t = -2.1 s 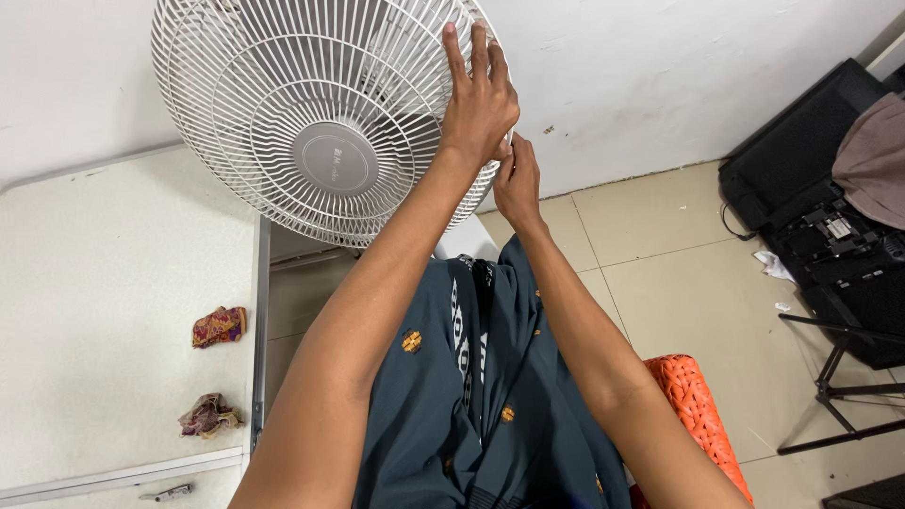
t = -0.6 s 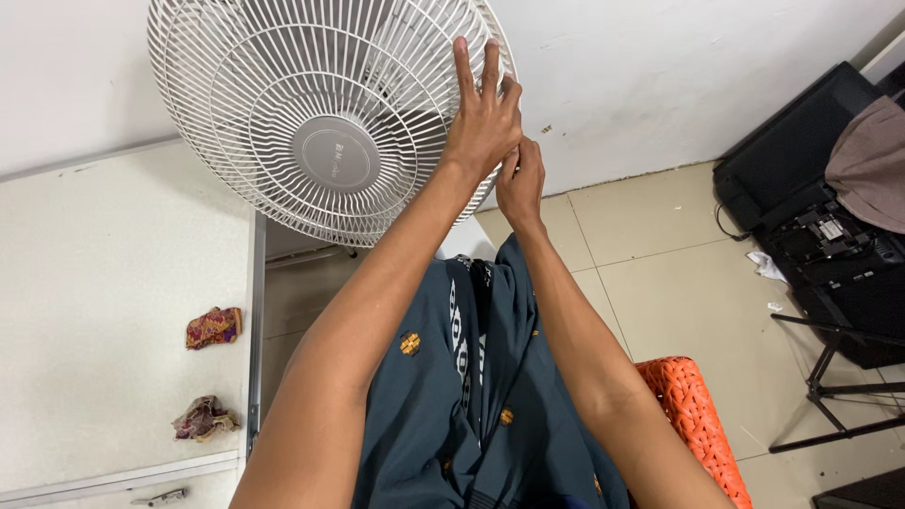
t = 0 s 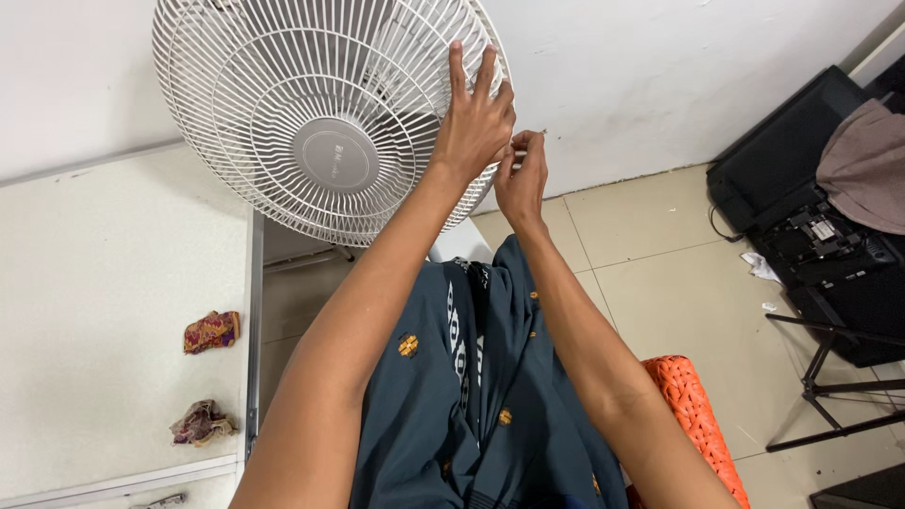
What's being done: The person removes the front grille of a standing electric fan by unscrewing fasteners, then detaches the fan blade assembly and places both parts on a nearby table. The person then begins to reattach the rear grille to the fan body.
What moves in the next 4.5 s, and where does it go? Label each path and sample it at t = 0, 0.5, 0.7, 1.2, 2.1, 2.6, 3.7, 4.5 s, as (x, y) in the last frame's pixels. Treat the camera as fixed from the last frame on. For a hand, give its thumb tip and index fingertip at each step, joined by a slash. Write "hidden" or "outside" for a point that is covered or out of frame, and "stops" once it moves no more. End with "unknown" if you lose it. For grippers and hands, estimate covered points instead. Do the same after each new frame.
white front fan grille: (335, 122) (336, 129) (332, 129) (324, 128) (322, 127) (320, 131) stops
white standing fan with gray blades: (344, 89) (347, 98) (343, 99) (336, 100) (336, 101) (336, 105) (335, 107) (330, 110)
left hand: (504, 131)/(491, 120) (503, 101)/(502, 87) (500, 101)/(489, 91) (503, 95)/(483, 96) (496, 93)/(471, 96) (492, 97)/(471, 95) (487, 104)/(456, 96) (475, 91)/(450, 88)

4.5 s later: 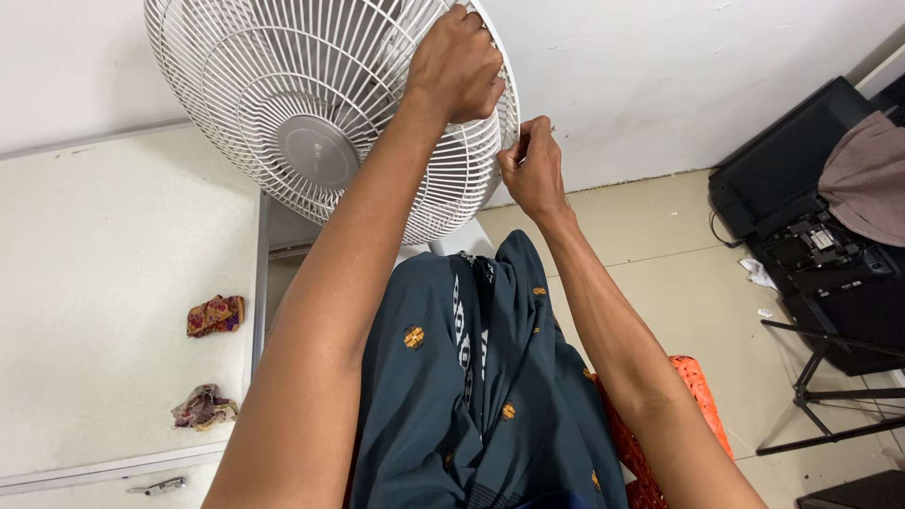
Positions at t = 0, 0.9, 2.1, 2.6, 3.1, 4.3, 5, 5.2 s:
white front fan grille: (324, 119) (349, 115) (434, 120) (450, 121) (461, 118) stops
white standing fan with gray blades: (342, 96) (363, 93) (420, 97) (436, 99) stops
left hand: (493, 82)/(467, 78) (506, 110)/(509, 78) (299, 147)/(277, 135) (265, 159)/(285, 162) (286, 155)/(305, 166) (303, 168)/(293, 171) (311, 177)/(299, 167) (308, 178)/(297, 165)
right hand: (510, 147)/(524, 138) (535, 134)/(537, 121) (296, 52)/(283, 18) unknown

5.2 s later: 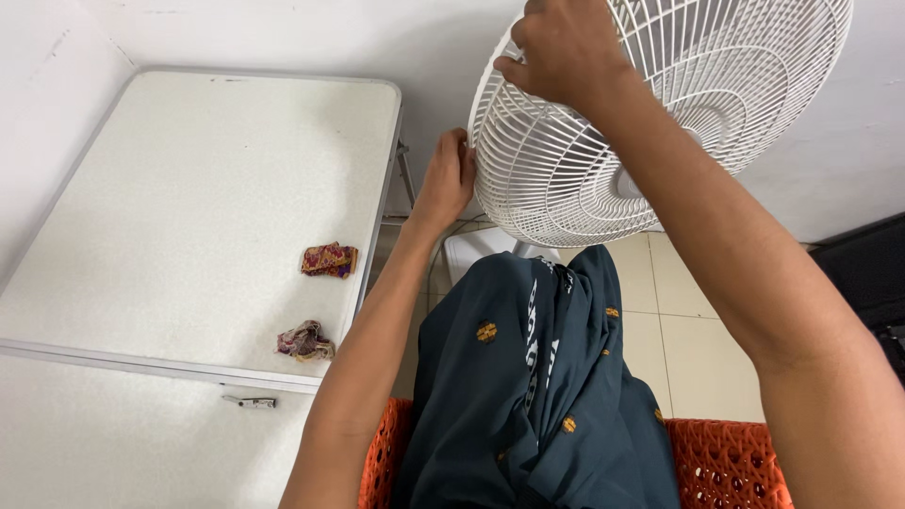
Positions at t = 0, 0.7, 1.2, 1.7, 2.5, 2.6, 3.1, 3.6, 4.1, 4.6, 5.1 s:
white front fan grille: (653, 122) (650, 121) (661, 118) (663, 116) (661, 114) (661, 115) (668, 120) (665, 122) (688, 119) (657, 123) (584, 121)
white standing fan with gray blades: (639, 99) (627, 99) (639, 99) (637, 97) (638, 97) (638, 97) (641, 102) (640, 104) (632, 104) (630, 104) (569, 102)
left hand: (472, 149)/(465, 134) (468, 151)/(462, 132) (480, 155)/(471, 130) (494, 178)/(475, 130) (521, 194)/(478, 127) (520, 193)/(479, 126) (486, 155)/(478, 126) (483, 154)/(471, 126) (472, 157)/(461, 128) (468, 159)/(458, 128) (410, 154)/(410, 143)
right hand: (504, 67)/(535, 54) (474, 144)/(493, 122) (472, 121)/(498, 106) (473, 105)/(500, 96) (479, 98)/(505, 96) (478, 102)/(508, 97) (486, 132)/(526, 107) (486, 133)/(522, 103) (498, 97)/(550, 79) (461, 98)/(489, 102) (745, 20)/outside

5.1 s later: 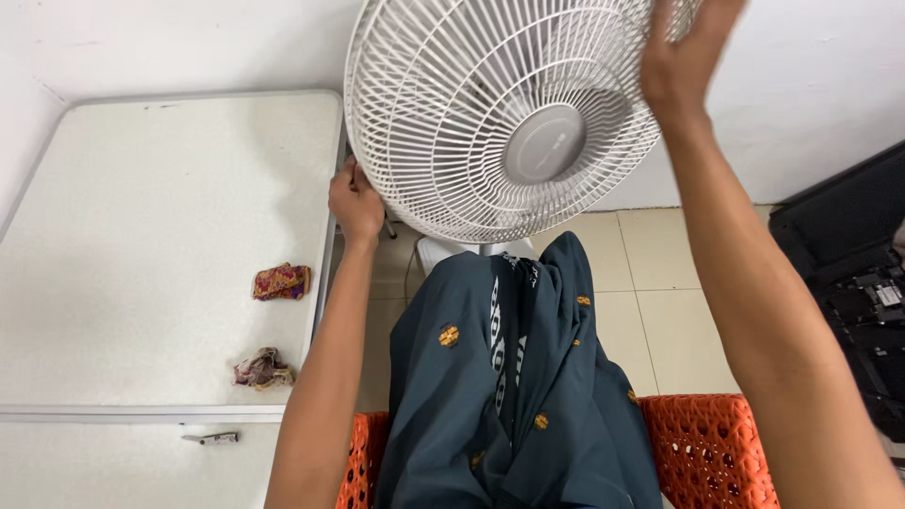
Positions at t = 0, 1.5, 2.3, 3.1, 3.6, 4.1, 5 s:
white front fan grille: (526, 113) (485, 113) (463, 117) (446, 112) (440, 114) (434, 108) (493, 111)
white standing fan with gray blades: (509, 96) (492, 93) (483, 91) (473, 89) (471, 91) (482, 88) (507, 89)
left hand: (358, 164)/(358, 153) (540, 117)/(538, 67) (653, 58)/(644, 17) (634, 60)/(602, 42) (606, 54)/(578, 35) (598, 47)/(576, 23) (376, 126)/(326, 108)
right hand: (659, 1)/outside (602, 116)/(674, 85) (608, 141)/(660, 98) (642, 140)/(686, 101) (636, 135)/(649, 122) (647, 113)/(651, 103) (692, 91)/(657, 135)

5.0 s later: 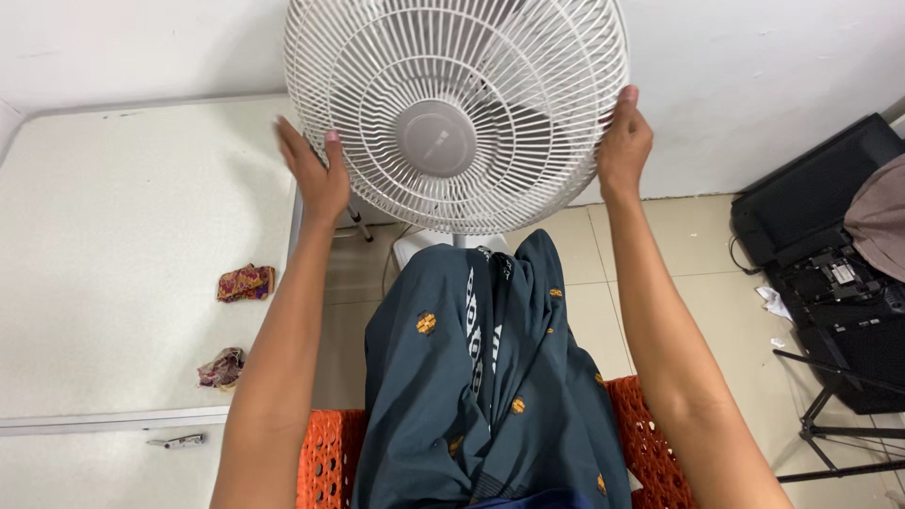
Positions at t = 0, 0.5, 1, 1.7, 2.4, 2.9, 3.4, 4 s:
white front fan grille: (445, 112) (455, 116) (437, 125) (440, 113) (459, 108) (480, 100) (488, 104) (487, 106)
white standing fan with gray blades: (460, 91) (464, 93) (451, 100) (445, 100) (460, 101) (470, 96) stops
left hand: (332, 130)/(282, 113) (343, 153)/(319, 157) (329, 185)/(303, 184) (321, 161)/(295, 174) (335, 139)/(309, 162) (360, 125)/(328, 145) (387, 171)/(329, 135) (377, 161)/(335, 129)
right hand: (633, 88)/(605, 132) (612, 99)/(614, 102) (592, 70)/(602, 52) (596, 33)/(614, 38) (636, 80)/(621, 88) (533, 195)/(524, 200) (529, 186)/(517, 195) (637, 104)/(626, 99)

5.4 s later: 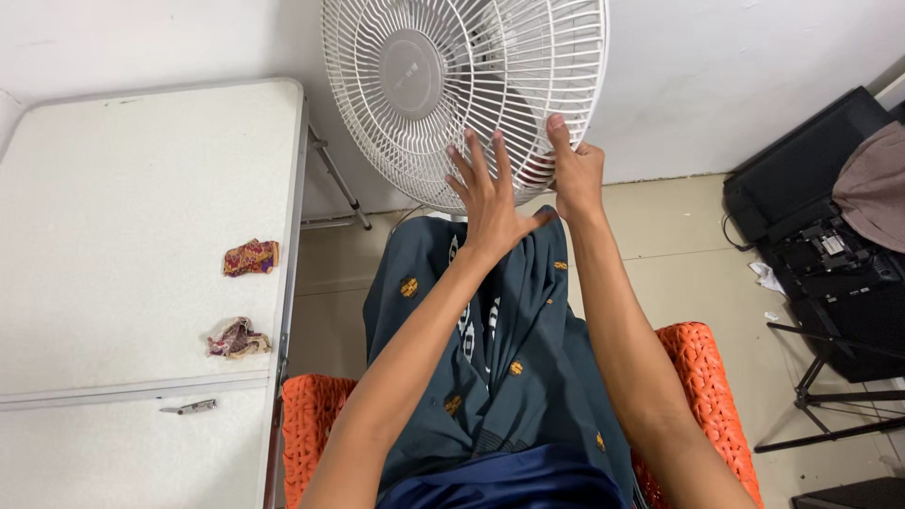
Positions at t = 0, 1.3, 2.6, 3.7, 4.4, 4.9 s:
white front fan grille: (445, 82) (412, 76) (338, 95) (51, 180) (108, 211) (117, 207)
white standing fan with gray blades: (481, 82) (517, 70) (468, 81) stops
left hand: (556, 218)/(497, 135) (489, 194)/(421, 125) (366, 178)/(324, 150) (101, 237)/(115, 204) (111, 298)/(71, 313) (148, 303)/(92, 323)
right hand: (555, 118)/(540, 146) (500, 163)/(503, 160) (463, 54)/(438, 95) (177, 202)/(234, 221) (189, 283)/(207, 258) (211, 285)/(224, 258)

